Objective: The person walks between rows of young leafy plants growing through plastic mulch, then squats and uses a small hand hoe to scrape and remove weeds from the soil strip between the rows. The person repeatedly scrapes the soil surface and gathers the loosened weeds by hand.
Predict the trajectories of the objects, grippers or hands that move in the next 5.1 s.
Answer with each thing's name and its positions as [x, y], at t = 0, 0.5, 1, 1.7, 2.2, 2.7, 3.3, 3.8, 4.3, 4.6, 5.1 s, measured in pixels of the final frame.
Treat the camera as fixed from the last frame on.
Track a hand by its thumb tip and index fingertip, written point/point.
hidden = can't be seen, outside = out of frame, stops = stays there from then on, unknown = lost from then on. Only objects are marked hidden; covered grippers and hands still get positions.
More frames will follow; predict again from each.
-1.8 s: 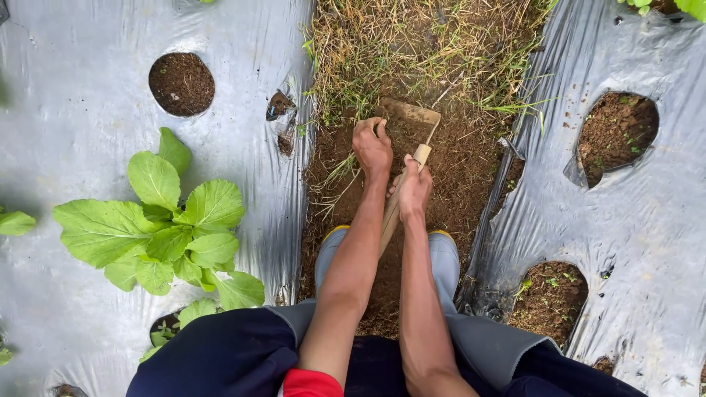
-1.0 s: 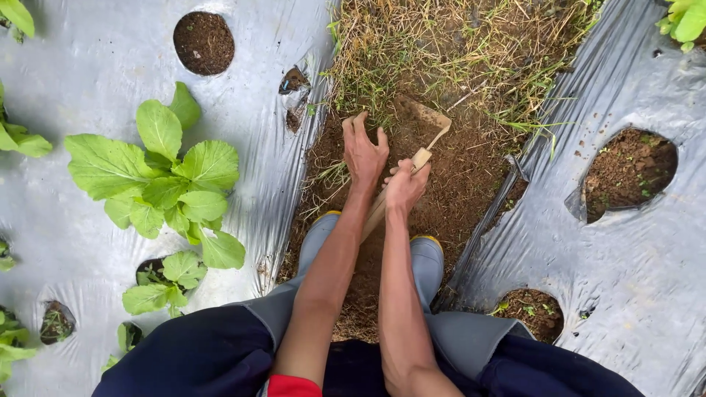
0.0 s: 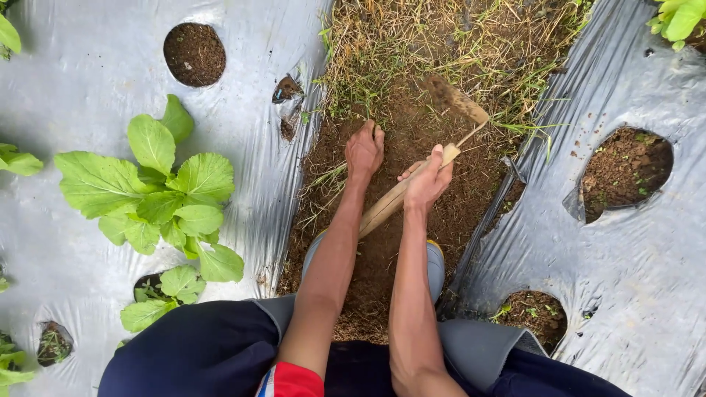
small hand hoe with wooden handle: [446, 156] [420, 159] [417, 167] [415, 162] [425, 163] [427, 160] [407, 159] [430, 172] stops
left hand: [378, 130]/[376, 131] [379, 131]/[379, 135] [378, 131]/[379, 136] [379, 130]/[380, 137] [379, 130]/[380, 135] [378, 130]/[381, 129] [378, 130]/[381, 130] [366, 144]/[362, 144] [383, 139]/[380, 129] [382, 137]/[383, 137] [380, 140]/[382, 140]
right hand: [439, 144]/[428, 155] [410, 155]/[406, 168] [407, 161]/[405, 170] [406, 158]/[403, 169] [414, 160]/[411, 170] [416, 154]/[412, 164] [398, 155]/[395, 166] [420, 165]/[415, 177] stops

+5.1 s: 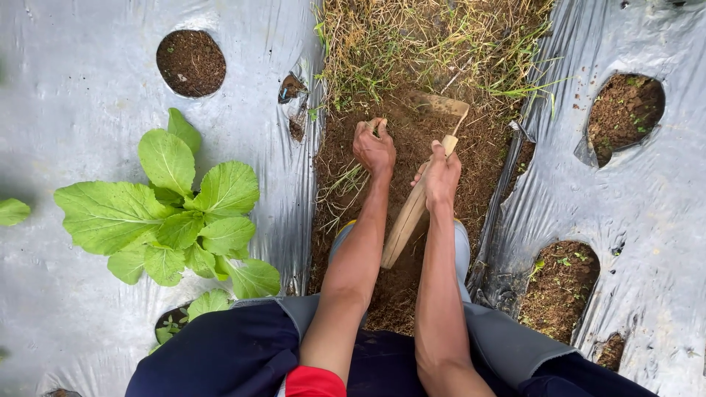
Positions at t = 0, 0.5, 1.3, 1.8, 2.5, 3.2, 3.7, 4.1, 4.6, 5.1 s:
small hand hoe with wooden handle: [448, 147] [431, 144] [432, 140] [425, 147] [446, 156] [446, 148] [415, 153] [424, 148] [421, 149] [418, 151]
left hand: [381, 126]/[383, 126] [373, 138]/[371, 143] [374, 122]/[358, 113] [376, 134]/[374, 133] [377, 133]/[386, 129] [388, 129]/[385, 120] [388, 129]/[360, 119] [364, 125]/[360, 121] [381, 129]/[366, 120] [374, 123]/[373, 114]
right hand: [436, 143]/[430, 155] [421, 139]/[418, 154] [423, 134]/[418, 147] [414, 139]/[412, 156] [437, 149]/[430, 165] [439, 140]/[432, 155] [406, 148]/[404, 163] [412, 142]/[410, 159] [412, 142]/[408, 158] [408, 146]/[406, 163]

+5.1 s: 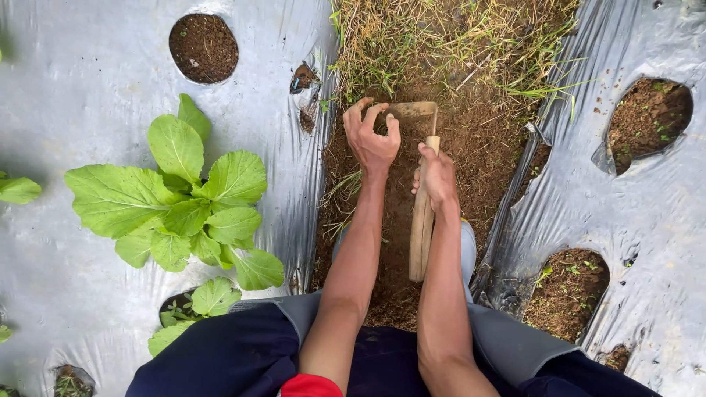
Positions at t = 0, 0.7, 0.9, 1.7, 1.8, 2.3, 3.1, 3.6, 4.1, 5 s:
small hand hoe with wooden handle: [431, 148] [437, 119] [453, 106] [448, 109] [445, 110] [445, 114] [447, 114] [444, 109] [444, 104] [434, 111]
left hand: [387, 117]/[386, 108] [397, 87]/[385, 72] [383, 95]/[379, 88] [389, 100]/[390, 102] [392, 104]/[393, 105] [387, 108]/[381, 93] [392, 98]/[382, 100] [389, 94]/[382, 102] [387, 97]/[391, 111] [384, 96]/[387, 105]
right hand: [421, 142]/[418, 159] [430, 112]/[424, 128] [446, 100]/[436, 115] [440, 105]/[433, 113] [435, 109]/[431, 118] [435, 111]/[430, 125] [437, 110]/[431, 122] [429, 113]/[432, 114] [430, 111]/[427, 126] [423, 116]/[419, 133]

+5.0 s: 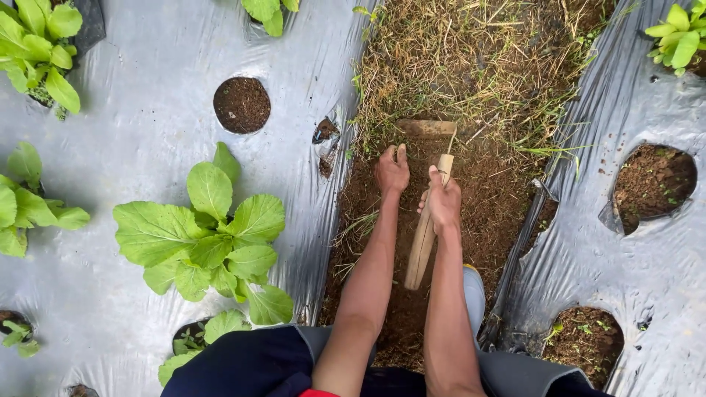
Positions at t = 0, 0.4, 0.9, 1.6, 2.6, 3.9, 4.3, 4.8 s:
small hand hoe with wooden handle: [445, 167] [456, 163] [461, 164] [460, 165] [464, 160] [445, 170] [445, 170] [440, 165]
left hand: [400, 148]/[402, 156] [404, 150]/[405, 163] [404, 151]/[404, 167] [406, 155]/[407, 165] [403, 153]/[407, 165] [403, 168]/[407, 181] [411, 186]/[400, 189] [387, 166]/[373, 168]
right hand: [434, 171]/[430, 186] [447, 162]/[437, 176] [450, 165]/[443, 177] [449, 166]/[442, 179] [456, 162]/[447, 174] [434, 174]/[431, 189] [434, 174]/[432, 190] [429, 167]/[425, 181]

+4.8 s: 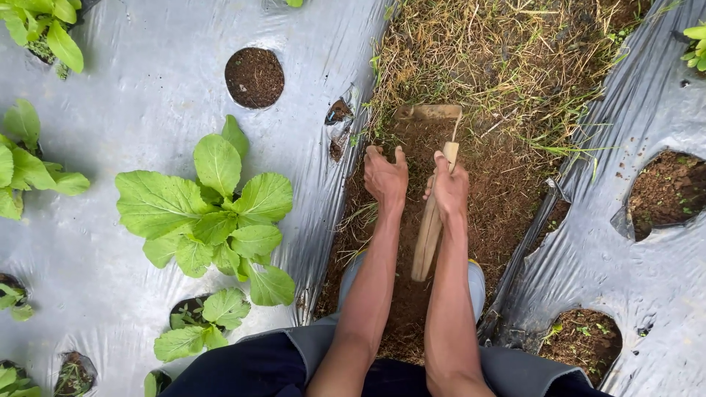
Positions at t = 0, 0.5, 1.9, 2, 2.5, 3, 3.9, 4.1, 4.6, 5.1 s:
small hand hoe with wooden handle: [450, 153] [443, 163] [447, 161] [446, 163] [452, 137] [449, 128] [454, 126] [453, 125] [449, 130] [444, 137]
left hand: [395, 151]/[381, 152] [403, 148]/[388, 154] [402, 146]/[390, 152] [397, 146]/[389, 150] [410, 158]/[406, 165] [391, 130]/[381, 134] [391, 141]/[391, 143] [392, 143]/[389, 144] [395, 137]/[386, 138] [394, 143]/[392, 143]
right hand: [439, 155]/[433, 169] [430, 167]/[429, 183] [435, 168]/[435, 181] [435, 168]/[434, 183] [441, 144]/[446, 161] [438, 134]/[446, 152] [443, 131]/[444, 145] [445, 133]/[445, 145] [440, 139]/[440, 150] [436, 147]/[437, 156]

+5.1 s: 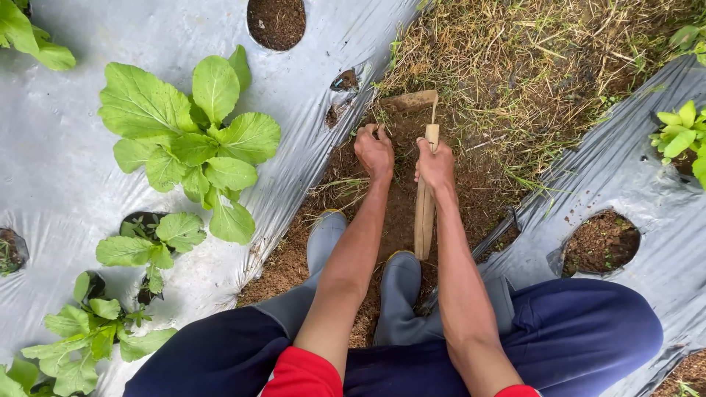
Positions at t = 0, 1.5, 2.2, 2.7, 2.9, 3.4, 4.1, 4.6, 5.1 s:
small hand hoe with wooden handle: [431, 136] [428, 142] [431, 137] [431, 144] [443, 141] [440, 148] [494, 131] [480, 137] [466, 148]
left hand: [385, 129]/[383, 128] [380, 133]/[367, 122] [381, 149]/[381, 142] [396, 149]/[385, 148] [396, 158]/[393, 155] [391, 159]/[385, 145] [431, 116]/[451, 106] [420, 112]/[421, 112] [420, 116]/[422, 116]
right hand: [421, 142]/[419, 152] [420, 152]/[419, 160] [423, 145]/[423, 151] [421, 155]/[422, 164] [432, 148]/[428, 155] [429, 156]/[428, 166] [484, 123]/[477, 137] [475, 131]/[464, 139] [459, 144]/[448, 152]

